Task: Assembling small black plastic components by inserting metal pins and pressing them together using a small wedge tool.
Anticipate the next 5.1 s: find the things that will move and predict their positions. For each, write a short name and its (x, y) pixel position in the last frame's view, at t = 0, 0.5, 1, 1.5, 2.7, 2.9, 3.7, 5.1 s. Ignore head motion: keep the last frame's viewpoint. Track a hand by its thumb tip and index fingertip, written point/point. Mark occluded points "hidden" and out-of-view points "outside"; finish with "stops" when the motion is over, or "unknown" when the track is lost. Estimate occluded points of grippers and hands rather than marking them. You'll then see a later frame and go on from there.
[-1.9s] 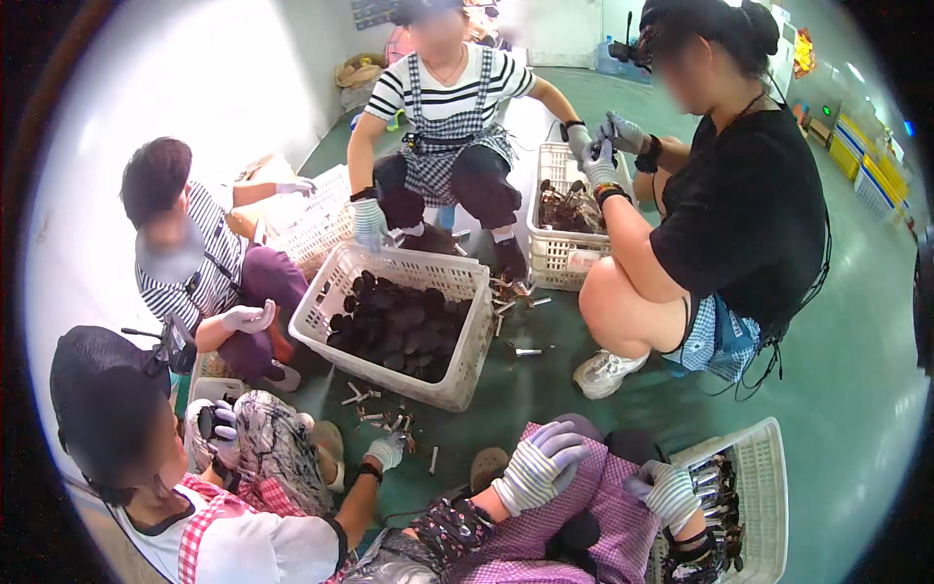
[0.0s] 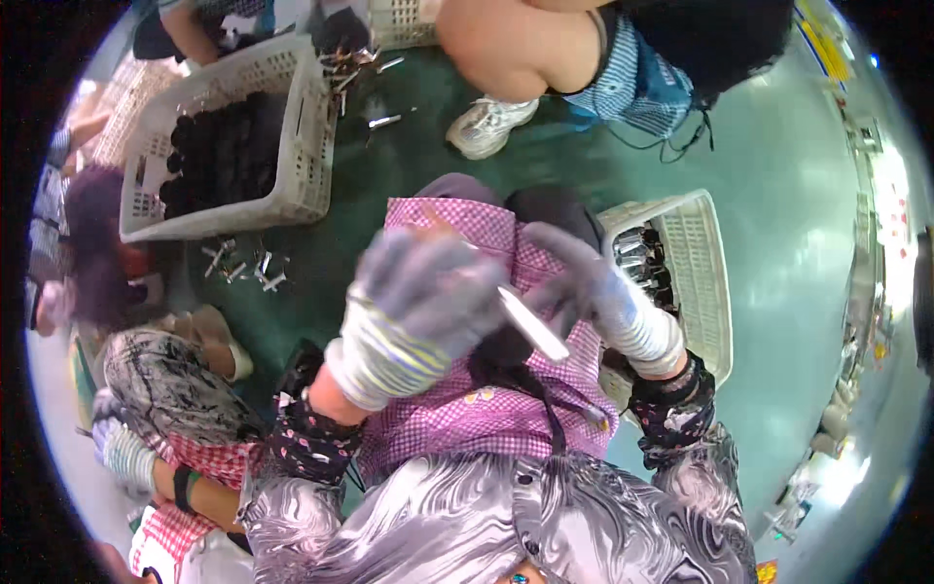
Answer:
copper bracket with silver pin: (514, 307) (614, 290) (604, 294) (600, 288) (578, 267) (581, 253) (569, 243) (561, 241)
black plastic disc: (504, 345) hidden hidden hidden hidden hidden hidden (433, 201)
left hand: (482, 309)/(494, 283) (513, 375)/(552, 320) (515, 358)/(555, 302) (524, 345)/(554, 284) (521, 344)/(547, 280) (523, 343)/(552, 278) (527, 337)/(551, 271) (405, 198)/(457, 155)
right hand: (602, 265)/(537, 244) (626, 310)/(615, 293) (621, 304)/(601, 285) (646, 286)/(589, 274) (643, 270)/(573, 262) (606, 277)/(591, 253) (627, 244)/(581, 258) (676, 283)/(576, 306)

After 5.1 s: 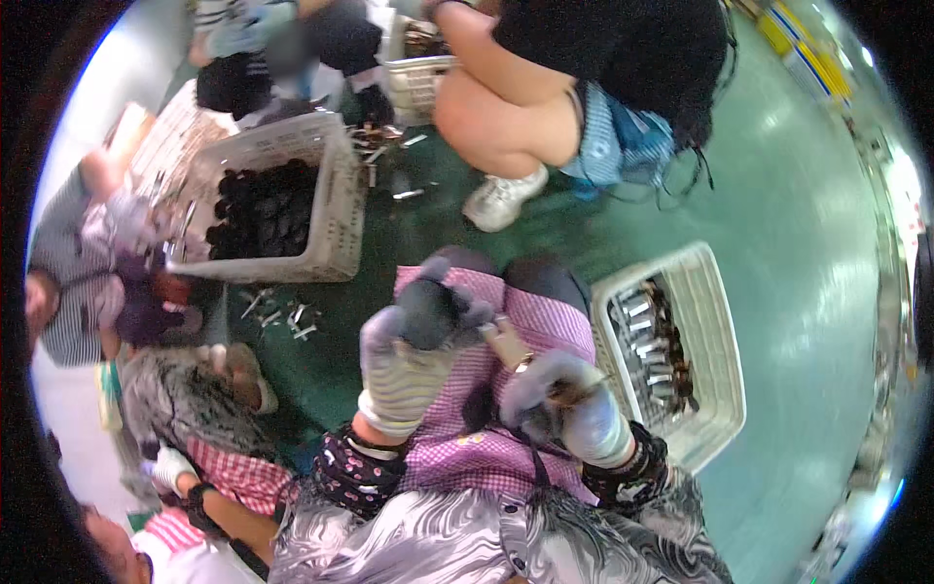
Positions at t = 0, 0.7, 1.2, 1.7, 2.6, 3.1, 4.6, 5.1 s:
copper bracket with silver pin: (511, 350) (472, 377) (471, 385) (455, 377) (474, 373) (459, 383) (527, 340) (522, 296)
black plastic disc: (428, 312) (446, 329) (459, 341) (451, 346) (468, 347) (481, 361) (518, 317) (508, 271)
left hand: (402, 314)/(448, 276) (402, 319)/(472, 289) (418, 321)/(494, 314) (414, 323)/(479, 316) (450, 335)/(488, 321) (463, 342)/(497, 340) (239, 271)/(219, 260) (154, 289)/(133, 297)
right hand: (597, 386)/(528, 397) (519, 411)/(484, 424) (527, 385)/(488, 416) (482, 378)/(465, 423) (495, 371)/(478, 422) (481, 378)/(475, 433) (566, 332)/(530, 369) (549, 273)/(527, 315)

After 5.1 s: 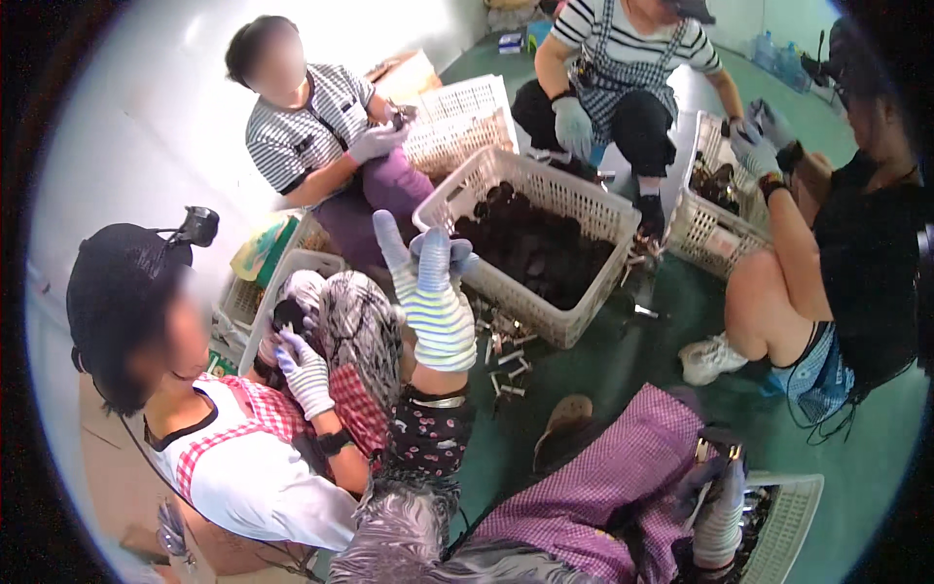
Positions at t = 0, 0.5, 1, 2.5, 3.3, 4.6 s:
copper bracket with silver pin: (715, 460) (720, 461) (726, 473) (733, 461) (795, 583) (743, 567)
black plastic disc: (718, 437) (724, 444) (728, 452) (737, 442) outside hidden
left hand: (440, 237)/(390, 217) (525, 308)/(498, 276) (594, 323)/(582, 300) (669, 442)/(688, 421) (681, 379)/(682, 346) (640, 358)/(647, 340)
right hand: (746, 454)/(706, 476) (751, 466)/(710, 475) (741, 474)/(716, 482) (717, 477)/(706, 476) (786, 578)/(791, 572) (735, 574)/(732, 561)

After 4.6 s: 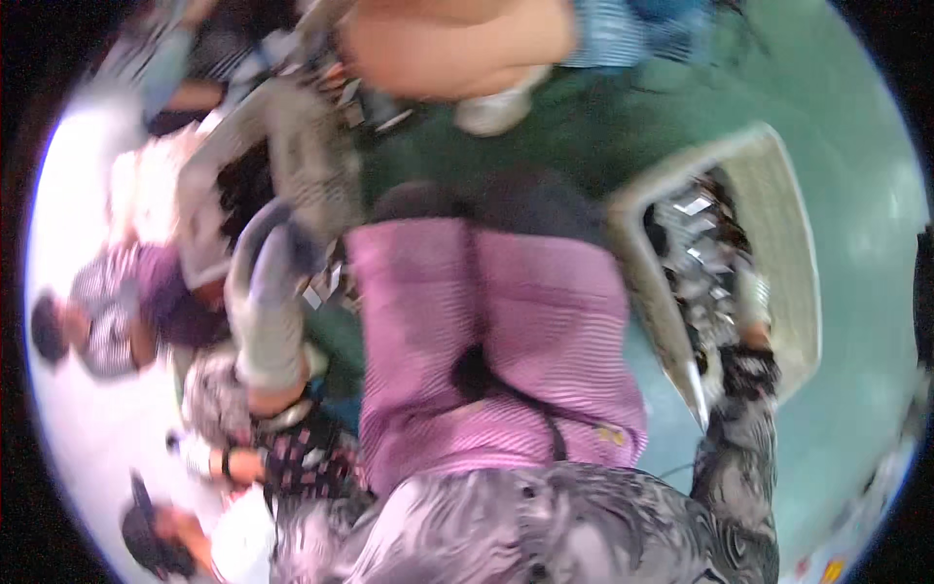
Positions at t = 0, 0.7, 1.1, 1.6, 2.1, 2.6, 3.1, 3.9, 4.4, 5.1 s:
copper bracket with silver pin: hidden (371, 310) (354, 325) (469, 305) (588, 274) (568, 257) (542, 258) (573, 277) (523, 305) (453, 344)
black plastic disc: (473, 374) (473, 374) (473, 374) hidden hidden hidden (500, 371) (481, 358) (455, 351) (360, 302)
left hand: (278, 236)/(284, 203) (377, 303)/(378, 301) (354, 320)/(358, 314) (435, 377)/(443, 364) (515, 339)/(510, 306) (518, 338)/(516, 331) (524, 329)/(528, 297) (503, 357)/(499, 300) (446, 312)/(508, 270) (292, 288)/(418, 241)
right hand: (734, 276)/(717, 263) (632, 208)/(631, 194) (614, 219)/(611, 203) (506, 298)/(488, 261) (607, 320)/(601, 305) (584, 304)/(586, 288) (555, 312)/(555, 285) (559, 317)/(549, 307) (508, 349)/(480, 321) (477, 417)/(466, 405)

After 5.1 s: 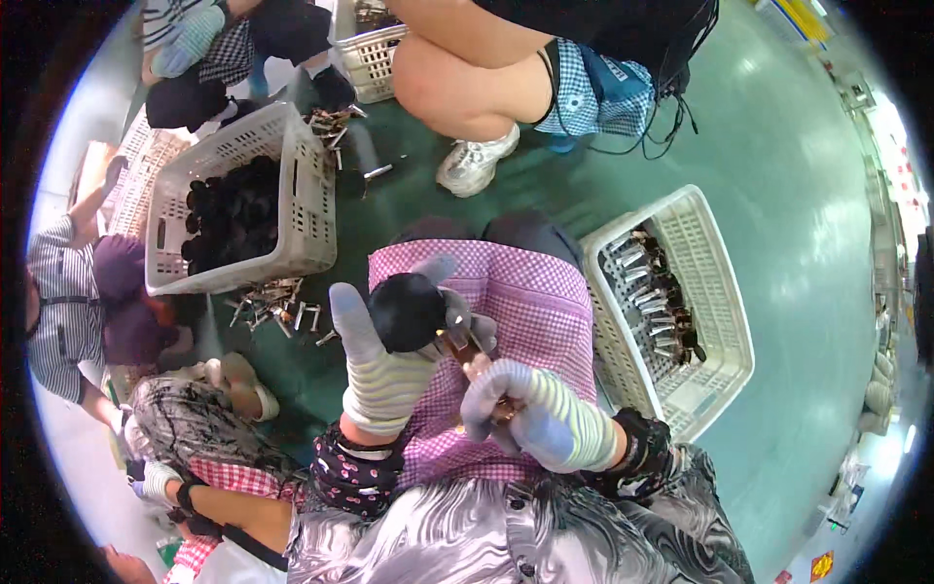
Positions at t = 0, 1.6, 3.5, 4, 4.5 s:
copper bracket with silver pin: (473, 358) (471, 349) (674, 356) hidden hidden
black plastic disc: (406, 311) (443, 321) (692, 348) hidden hidden
left hand: (329, 294)/(450, 272) (404, 334)/(443, 294) (331, 257)/(343, 230) (265, 292)/(273, 283) (375, 350)/(368, 342)
right hand: (494, 418)/(479, 414) (501, 363)/(480, 426) (672, 358)/(671, 357) (719, 310)/(712, 304) (683, 295)/(671, 289)

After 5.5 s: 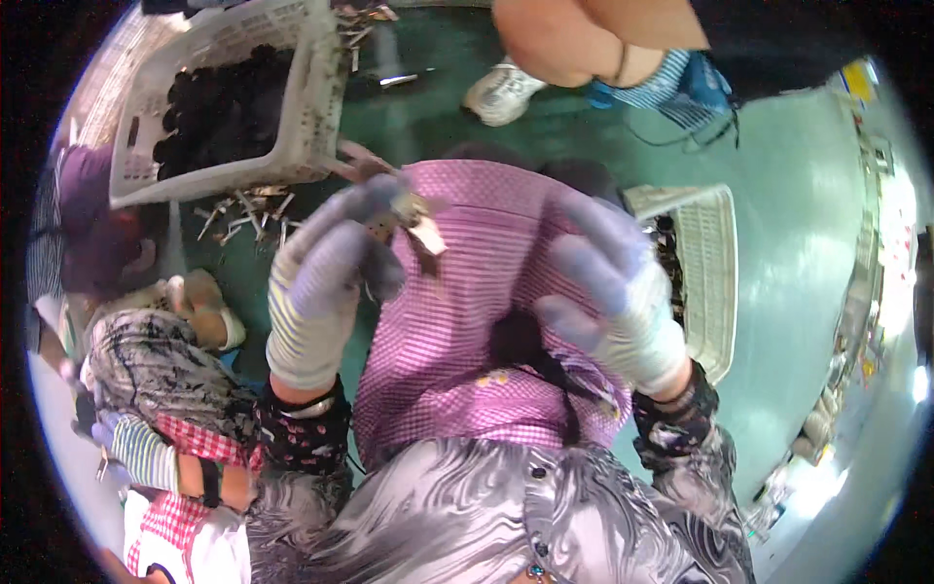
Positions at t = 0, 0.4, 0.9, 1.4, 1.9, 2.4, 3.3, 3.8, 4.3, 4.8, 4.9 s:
copper bracket with silver pin: (409, 216) (643, 285) (701, 315) (629, 315) (630, 334) (542, 390) (539, 355) (737, 282) (692, 340) (670, 332) (675, 330)
black plastic disc: (515, 336) (515, 336) (527, 345) (540, 355) (469, 308) (468, 307) (523, 328) (702, 232) (695, 341) (672, 334) (678, 332)
left hand: (345, 239)/(378, 196) (539, 358)/(564, 311) (511, 360)/(539, 341) (548, 346)/(558, 297) (395, 259)/(514, 243) (399, 267)/(518, 239) (534, 328)/(558, 308) (441, 215)/(462, 178) (435, 186)/(457, 150) (487, 174)/(487, 157) (511, 191)/(504, 165)
right hand: (565, 297)/(552, 245) (610, 333)/(617, 308) (653, 334)/(659, 321) (572, 368)/(587, 357) (582, 407)/(584, 378) (579, 426)/(520, 428) (553, 350)/(518, 418) (705, 289)/(662, 281) (680, 334)/(675, 335) (656, 329)/(655, 331) (664, 321)/(663, 324)

